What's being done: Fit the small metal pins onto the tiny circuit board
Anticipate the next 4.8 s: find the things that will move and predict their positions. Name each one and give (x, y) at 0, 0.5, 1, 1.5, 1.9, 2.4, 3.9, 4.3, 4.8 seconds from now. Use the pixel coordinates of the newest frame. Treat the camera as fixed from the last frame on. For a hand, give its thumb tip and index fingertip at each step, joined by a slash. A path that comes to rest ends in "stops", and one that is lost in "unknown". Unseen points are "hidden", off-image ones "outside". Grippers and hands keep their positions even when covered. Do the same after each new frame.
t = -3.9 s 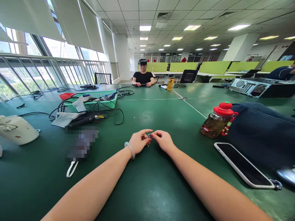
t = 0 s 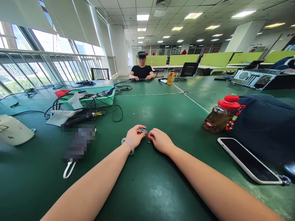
tiny blue circuit board: (144, 131) (145, 133) (146, 135) (147, 131) (143, 128) (142, 130) (144, 137) (141, 131) (144, 132)
left hand: (146, 134)/(146, 129) (147, 136)/(147, 130) (151, 139)/(150, 133) (150, 135)/(148, 129) (147, 130)/(144, 126) (145, 133)/(144, 128) (151, 142)/(148, 137) (144, 133)/(142, 130) (147, 134)/(144, 131)
right hand: (150, 137)/(150, 139) (153, 136)/(153, 138) (150, 134)/(150, 135) (152, 131)/(152, 130) (150, 139)/(149, 140) (148, 140)/(147, 139) (149, 137)/(149, 137) (148, 142)/(147, 140) (151, 135)/(149, 137)

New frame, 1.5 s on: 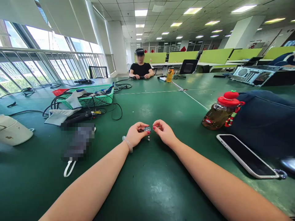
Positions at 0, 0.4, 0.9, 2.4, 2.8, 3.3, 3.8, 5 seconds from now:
tiny blue circuit board: (147, 129) (143, 126) (142, 128) (144, 135) (141, 129) (144, 130) (147, 132) (144, 127)
left hand: (150, 133)/(148, 127) (147, 128)/(144, 124) (145, 130)/(144, 126) (152, 140)/(148, 135) (144, 131)/(142, 128) (147, 132)/(144, 129) (151, 135)/(147, 131) (148, 128)/(145, 126)
right hand: (153, 129)/(152, 128) (150, 137)/(149, 138) (148, 137)/(147, 137) (150, 135)/(149, 135) (149, 140)/(147, 138) (151, 133)/(149, 135) (152, 134)/(148, 131) (152, 135)/(150, 129)

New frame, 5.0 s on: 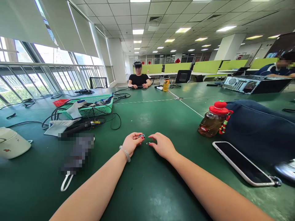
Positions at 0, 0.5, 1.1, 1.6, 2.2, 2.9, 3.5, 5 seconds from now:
tiny blue circuit board: (142, 136) (143, 137) (143, 137) (144, 137) (145, 139) (146, 141) (145, 140) hidden
left hand: (146, 137)/(143, 134) (147, 137)/(144, 135) (147, 138)/(145, 135) (148, 139)/(145, 135) (150, 142)/(146, 139) (151, 145)/(147, 141) (148, 140)/(148, 137) (111, 135)/(114, 132)
right hand: (150, 143)/(148, 137) (150, 146)/(149, 146) (148, 145)/(148, 147) (148, 144)/(149, 146) (152, 143)/(152, 144) (150, 139)/(148, 141) (148, 142)/(148, 141) (147, 141)/(145, 141)

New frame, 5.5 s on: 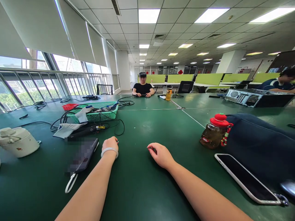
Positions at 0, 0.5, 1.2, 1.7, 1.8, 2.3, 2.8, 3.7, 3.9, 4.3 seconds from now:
tiny blue circuit board: hidden hidden (147, 147) (149, 149) (147, 147) (141, 145) (143, 147) stops
left hand: (116, 142)/(117, 141) (119, 140)/(117, 139) (148, 147)/(150, 145) (152, 149)/(155, 150) (149, 146)/(152, 146) (142, 144)/(145, 141) (144, 149)/(146, 142) stops
right hand: (150, 149)/(148, 149) (151, 150)/(148, 150) (148, 156)/(148, 149) (149, 155)/(148, 154) (150, 156)/(147, 153) (152, 154)/(151, 154) (152, 150)/(150, 152) (152, 153)/(148, 153) (151, 152)/(148, 153) (148, 157)/(147, 155)

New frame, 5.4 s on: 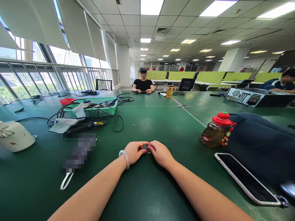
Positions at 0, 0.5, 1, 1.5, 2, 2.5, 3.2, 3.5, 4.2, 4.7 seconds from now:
tiny blue circuit board: (146, 147) (146, 147) (146, 147) (146, 147) (147, 146) (147, 146) (145, 147) (146, 147) (145, 147) (140, 143)
left hand: (146, 151)/(151, 143) (147, 151)/(151, 142) (146, 150)/(151, 142) (146, 150)/(151, 143) (146, 148)/(151, 143) (146, 148)/(152, 142) (147, 150)/(152, 141) (146, 150)/(152, 141) (145, 151)/(151, 141) (140, 144)/(143, 145)

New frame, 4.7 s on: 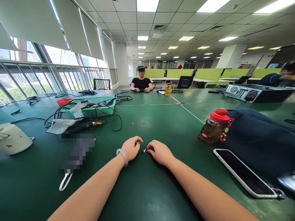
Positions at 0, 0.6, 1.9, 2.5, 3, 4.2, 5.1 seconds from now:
tiny blue circuit board: (138, 142) (139, 141) (140, 143) (142, 145) (142, 145) (144, 146) (141, 142)
left hand: (138, 143)/(142, 143) (139, 143)/(143, 141) (140, 144)/(144, 141) (143, 147)/(144, 143) (143, 148)/(144, 144) (147, 150)/(147, 145) (143, 144)/(143, 140)

